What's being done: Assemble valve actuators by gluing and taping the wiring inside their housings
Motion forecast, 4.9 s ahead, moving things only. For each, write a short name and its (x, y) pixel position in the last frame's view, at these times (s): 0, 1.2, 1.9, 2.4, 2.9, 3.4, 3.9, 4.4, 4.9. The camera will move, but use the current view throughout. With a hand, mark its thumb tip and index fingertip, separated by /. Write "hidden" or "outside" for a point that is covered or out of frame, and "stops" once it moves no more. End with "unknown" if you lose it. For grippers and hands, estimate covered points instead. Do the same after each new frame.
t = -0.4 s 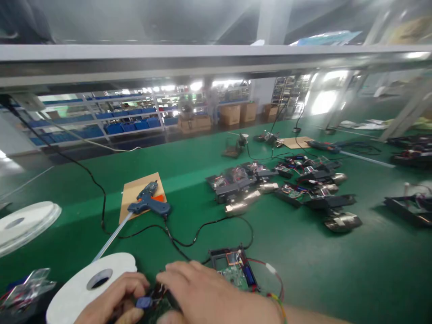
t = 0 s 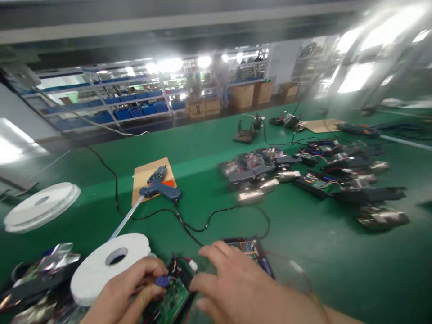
white tape roll: (111, 264) (111, 264) (111, 264) (111, 264) (111, 264) (111, 264) (111, 264) (122, 253) (147, 231)
black valve actuator with green circuit board: (169, 297) (170, 322) (177, 306) (169, 314) (170, 321) (170, 320) (165, 320) outside outside
small blue wired component: (163, 282) hidden (191, 281) (189, 281) (187, 282) (174, 261) (171, 262) (183, 280) (184, 257)
left hand: (159, 281)/(164, 283) (185, 285)/(179, 296) (183, 296)/(191, 287) (167, 269)/(183, 269) (181, 278)/(186, 277) (164, 263)/(166, 267) (168, 267)/(169, 269) (140, 263)/(150, 244) (147, 252)/(148, 226)
right hand: (195, 306)/(198, 290) (197, 287)/(204, 287) (198, 287)/(205, 285) (198, 288)/(204, 288) (202, 282)/(206, 288) (200, 289)/(206, 294) (195, 284)/(196, 288) (184, 279)/(177, 284) (185, 265)/(178, 265)

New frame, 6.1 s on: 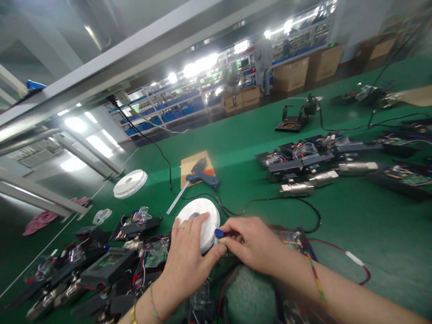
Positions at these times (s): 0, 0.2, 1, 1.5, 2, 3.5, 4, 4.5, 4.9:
white tape roll: (199, 221) (201, 224) (197, 224) (198, 225) (199, 224) (192, 221) (192, 209) (184, 218) (181, 218)
small blue wired component: (220, 233) (223, 227) (226, 226) (226, 222) (224, 221) (221, 227) (231, 214) (226, 218) (223, 228)
left hand: (218, 242)/(208, 218) (209, 238)/(206, 216) (211, 240)/(211, 217) (198, 240)/(198, 216) (201, 241)/(202, 217) (206, 237)/(206, 214) (204, 221)/(192, 196) (191, 232)/(193, 218) (221, 223)/(233, 221)
right hand: (224, 238)/(220, 238) (224, 233)/(222, 235) (228, 231)/(228, 234) (225, 228)/(225, 229) (223, 229)/(224, 229) (222, 233)/(219, 235) (226, 217)/(232, 222) (226, 224)/(222, 224) (225, 232)/(224, 234)

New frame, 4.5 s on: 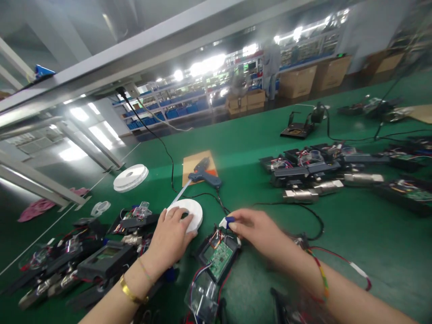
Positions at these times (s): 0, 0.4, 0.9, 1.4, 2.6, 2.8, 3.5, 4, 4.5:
small blue wired component: (230, 220) (227, 229) (227, 232) (246, 278) (229, 233) (226, 234) (227, 243) (227, 249) (229, 244)
left hand: (191, 230)/(195, 216) (225, 224)/(237, 223) (227, 230)/(238, 232) (233, 232)/(237, 234) (226, 233)/(227, 232) (224, 234)/(226, 235) (223, 244)/(231, 243) (211, 244)/(227, 248) (215, 241)/(228, 243)
right hand: (229, 225)/(225, 225) (229, 233)/(226, 235) (230, 236)/(228, 236) (228, 232)/(229, 236) (243, 235)/(235, 237) (244, 239)/(239, 234) (235, 246)/(238, 249) (231, 259)/(237, 256) (233, 251)/(238, 253)

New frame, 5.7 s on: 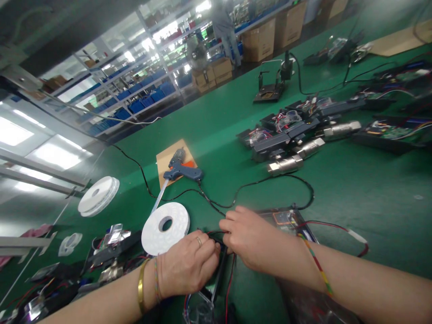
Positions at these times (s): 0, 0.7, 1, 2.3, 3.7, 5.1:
black valve actuator with green circuit board: (211, 283) (211, 287) (202, 284) (201, 283) outside (216, 300)
left hand: (215, 259)/(219, 255) (208, 275)/(220, 253) (189, 258)/(203, 244) (192, 256)/(204, 241) unknown
right hand: (228, 247)/(234, 251) (227, 249)/(226, 247) (231, 249)/(224, 253) (223, 253)/(219, 252) (240, 292)/(248, 284) (232, 276)/(218, 272)

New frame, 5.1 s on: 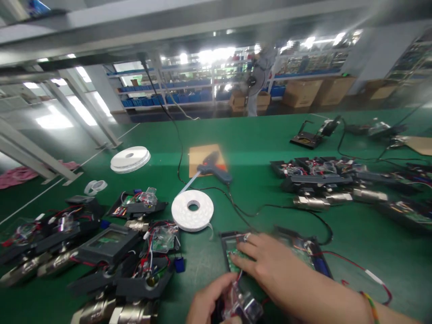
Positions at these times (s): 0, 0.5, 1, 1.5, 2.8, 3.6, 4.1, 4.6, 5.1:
white tape roll: (193, 210) (193, 210) (200, 202) (208, 201) (208, 201) (211, 200) (202, 194) (193, 206) (183, 222)
black valve actuator with green circuit board: (240, 279) (250, 301) stops
black valve actuator with green circuit board: (155, 257) (159, 254) (167, 256) (191, 278) (184, 273) (185, 274) (174, 309) stops
left hand: (235, 318)/(241, 278) (162, 281)/(159, 254) (168, 283)/(176, 265) (193, 286)/(183, 253) unknown
right hand: (246, 272)/(233, 263) (237, 235)/(222, 228) (203, 222)/(198, 206) (221, 246)/(215, 242) (216, 290)/(208, 285) (216, 282)/(212, 284) (223, 201)/(221, 194) (203, 236)/(191, 227) (193, 273)/(159, 258)

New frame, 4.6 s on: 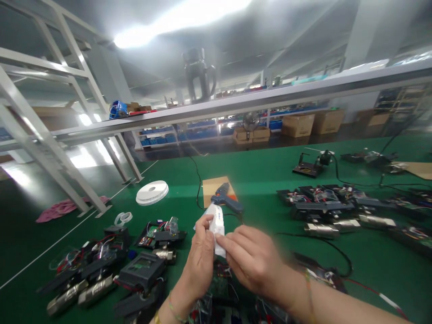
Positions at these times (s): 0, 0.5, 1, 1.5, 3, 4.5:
white tape roll: (215, 229) (209, 241) (176, 253) (191, 250) (203, 253) (201, 233)
black valve actuator with green circuit board: (213, 302) (213, 302) (213, 302) (213, 302) (213, 302) (219, 287)
small blue wired component: outside outside (229, 287) (224, 261) (229, 254) (221, 256)
left hand: (207, 231)/(212, 219) (205, 229)/(206, 223) (174, 238)/(173, 233) (198, 256)/(197, 244) (219, 265)/(221, 249) (211, 288)/(213, 300)
right hand: (226, 248)/(216, 242) (221, 275)/(198, 262) (227, 317)/(231, 318) (224, 271)/(225, 274) (228, 260)/(233, 269) (224, 262)/(219, 256)

